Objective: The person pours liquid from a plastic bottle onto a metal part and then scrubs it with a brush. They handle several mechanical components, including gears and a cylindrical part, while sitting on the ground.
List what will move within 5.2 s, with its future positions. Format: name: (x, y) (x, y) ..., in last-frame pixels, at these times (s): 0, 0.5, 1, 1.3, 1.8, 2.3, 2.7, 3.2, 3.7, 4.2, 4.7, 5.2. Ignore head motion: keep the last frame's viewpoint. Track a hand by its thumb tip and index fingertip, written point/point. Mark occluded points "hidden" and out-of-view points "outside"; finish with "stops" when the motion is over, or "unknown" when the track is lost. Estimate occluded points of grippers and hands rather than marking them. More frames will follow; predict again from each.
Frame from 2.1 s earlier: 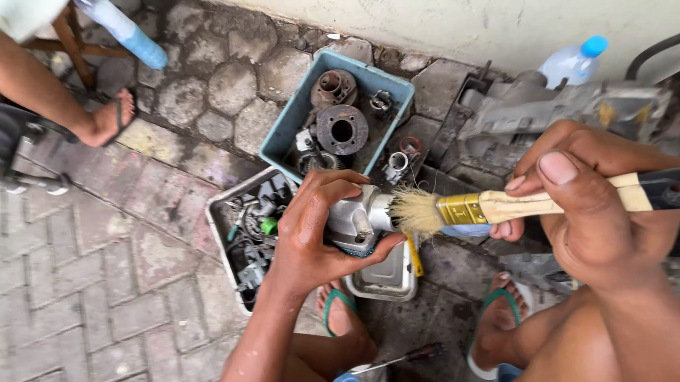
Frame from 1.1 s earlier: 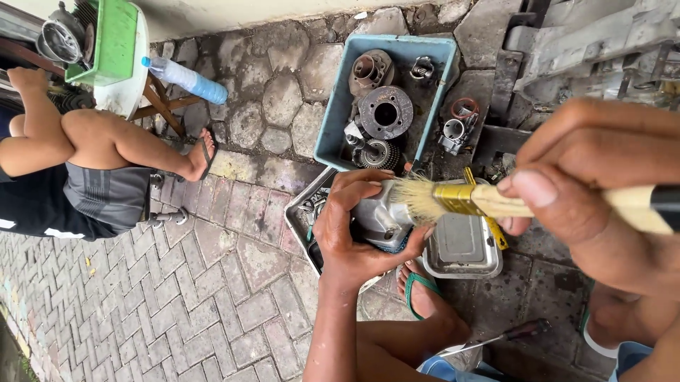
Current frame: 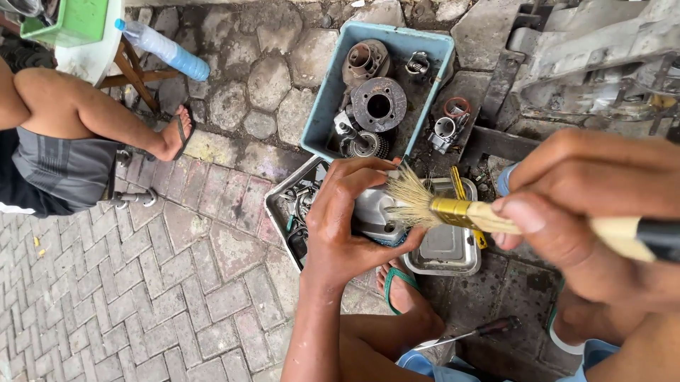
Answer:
silver reed valve intake housing: (378, 214) (402, 201) (430, 191) (419, 200) (420, 188) (440, 173) (437, 185) (432, 171) (383, 154) (391, 164) (396, 151) (411, 152)
wooden-handled paintbrush: (515, 219) (592, 198) (573, 207) (591, 173) (596, 183) (576, 195) (584, 190) (566, 212) (536, 162) (504, 203) (507, 223) (503, 223)
left hand: (429, 222)/(385, 181) (446, 215)/(405, 172) (462, 198)/(421, 158) (461, 210)/(421, 162) (455, 210)/(415, 161) (451, 208)/(414, 152) (457, 205)/(413, 151) (441, 183)/(410, 142) (321, 134)/(356, 124) (329, 130)/(384, 111) (331, 135)/(361, 126) (342, 141)/(368, 151)
right hand: (515, 206)/(514, 228) outside/(630, 187) (584, 175)/(570, 190) (622, 138)/(586, 141) (645, 154)/(613, 161) (562, 162)/(552, 168) (587, 166)/(590, 171) (552, 176)/(560, 202) (547, 150)/(533, 137) (469, 183)/(475, 206) (475, 212)/(494, 229) (492, 205)/(492, 208)

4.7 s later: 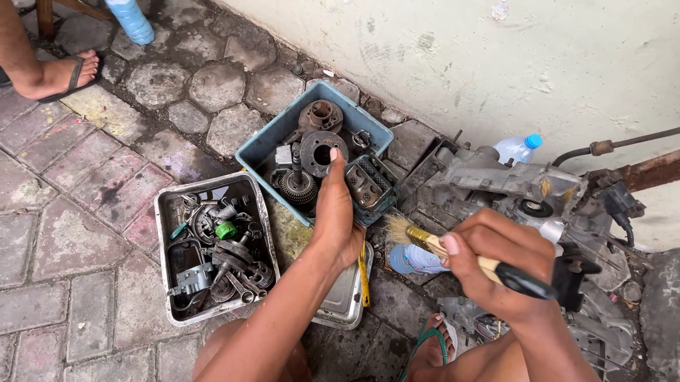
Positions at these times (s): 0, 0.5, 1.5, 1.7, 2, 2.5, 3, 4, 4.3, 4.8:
silver reed valve intake housing: (370, 189) (382, 194) (372, 178) (369, 179) (370, 173) (367, 167) (368, 166) (374, 169) (385, 165) (386, 152)
wooden-handled paintbrush: (462, 256) (464, 253) (500, 229) (468, 234) (474, 252) (444, 258) (409, 266) (480, 235) (494, 248) (461, 257)
left hand: (336, 152)/(339, 160) (348, 159)/(332, 183) (345, 159)/(368, 167) (340, 161)/(377, 166) (332, 160)/(348, 164) (333, 151)/(371, 160) (331, 151)/(366, 156) (367, 157)/(349, 160) (384, 163)/(358, 162) (390, 169)/(352, 171)
right hand: (446, 241)/(447, 261) (466, 236)/(454, 243) (514, 207)/(497, 213) (471, 220)/(461, 231) (488, 244)/(475, 242) (444, 253)/(435, 250) (398, 264)/(402, 264) (484, 218)/(472, 228) (509, 237)/(493, 231) (466, 258)/(456, 251)

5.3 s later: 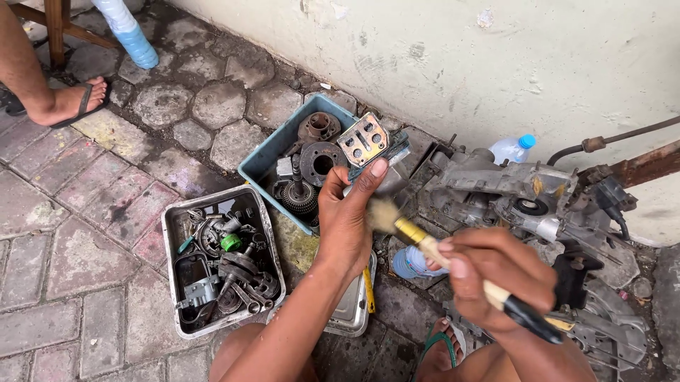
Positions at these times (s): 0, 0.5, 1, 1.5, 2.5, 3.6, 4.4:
silver reed valve intake housing: (375, 156) (377, 165) (369, 169) (358, 164) (358, 180) (374, 220) (378, 209)
wooden-handled paintbrush: (455, 263) (506, 234) (479, 230) (469, 262) (480, 257) (468, 245) (452, 285)
left hand: (376, 169)/(347, 186) (373, 170)/(358, 183) (360, 168)/(353, 184) (368, 179)/(349, 169) (385, 195)/(343, 175) (378, 249)/(367, 196) (346, 241)/(361, 197)
right hand: (460, 259)/(447, 254) (531, 226)/(509, 224) (483, 213)/(463, 222) (471, 247)/(453, 244) (493, 240)/(475, 238) (471, 231)/(458, 232) (434, 273)/(436, 298)

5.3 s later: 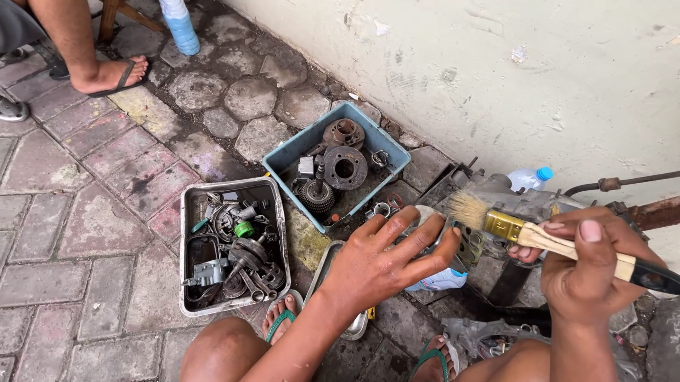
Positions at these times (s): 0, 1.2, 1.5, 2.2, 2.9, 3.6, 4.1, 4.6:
silver reed valve intake housing: (441, 240) (406, 206) (402, 206) (390, 214) (376, 208) (379, 206) (382, 201) (376, 205)
wooden-handled paintbrush: (558, 244) (556, 235) (551, 237) (535, 230) (465, 266) (472, 259) (434, 284) (481, 228)
left hand: (431, 239)/(451, 236) (424, 236)/(396, 191) (412, 226)/(397, 196) (380, 221)/(367, 207) (349, 192)/(381, 192) (362, 187)/(366, 191) (377, 191)/(369, 195) (363, 184)/(385, 187)
right hand: (580, 222)/(552, 232) (591, 213)/(561, 232) (582, 217)/(551, 232) (559, 209)/(535, 221) (472, 262)/(457, 252) (457, 268)/(456, 247) (415, 291)/(414, 284) (477, 220)/(472, 218)

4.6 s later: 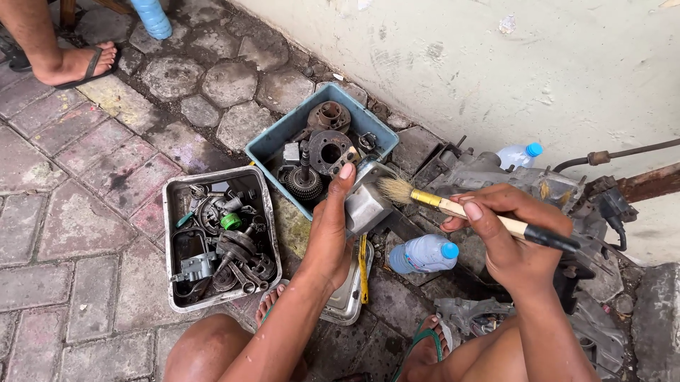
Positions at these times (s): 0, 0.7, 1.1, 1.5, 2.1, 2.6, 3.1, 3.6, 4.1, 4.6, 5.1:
silver reed valve intake housing: (363, 193) (357, 181) (348, 186) (392, 204) (436, 189) (422, 195) (417, 190) (372, 173) (361, 174) (359, 173) (369, 170)
wooden-handled paintbrush: (473, 214) (490, 218) (468, 228) (473, 228) (491, 210) (474, 210) (481, 202) (528, 224) (477, 234) (478, 218) (491, 199)
left hand: (349, 172)/(373, 173) (330, 168)/(362, 166) (316, 176)/(370, 173) (369, 181)/(401, 196) (386, 174)/(412, 210) (397, 177)/(398, 187) (421, 190)/(391, 194) (376, 168)/(355, 166) (374, 168)/(349, 176) (372, 168)/(347, 173) (385, 187)/(346, 176)
right hand: (469, 206)/(464, 204) (484, 200)/(472, 204) (443, 238)/(433, 208) (416, 248)/(386, 192) (430, 218)/(446, 174) (421, 223)/(427, 176) (428, 226)/(429, 159) (591, 237)/(530, 190) (482, 260)/(472, 230) (496, 208)/(476, 206) (533, 187)/(497, 197)

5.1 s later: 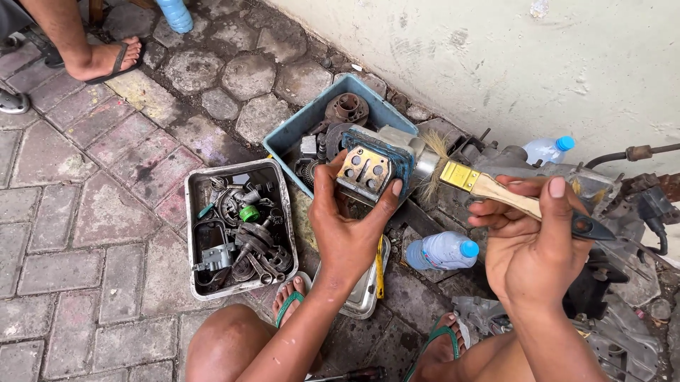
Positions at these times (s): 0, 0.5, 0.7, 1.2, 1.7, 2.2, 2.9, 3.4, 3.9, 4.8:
silver reed valve intake housing: (380, 167) (373, 152) (363, 151) (382, 186) (412, 199) (414, 193) (426, 187) (436, 198) (440, 202) (415, 181)
wooden-handled paintbrush: (510, 197) (517, 206) (511, 213) (463, 222) (482, 244) (503, 254) (461, 314) (494, 316) (479, 314) (494, 300)
left hand: (397, 184)/(357, 172) (387, 168)/(348, 153) (342, 153)/(340, 167) (356, 171)/(365, 183) (386, 173)/(392, 183) (397, 182)/(386, 174) (437, 218)/(407, 166) (446, 231)/(418, 174) (430, 227)/(416, 175) (427, 211)/(394, 161)
right hand: (557, 186)/(517, 195) (575, 208)/(531, 198) (547, 239)/(528, 211) (461, 226)/(454, 210) (458, 234)/(460, 212) (472, 238)/(483, 218) (427, 269)/(421, 259) (442, 276)/(467, 294) (433, 270)/(429, 250) (439, 263)/(418, 236)

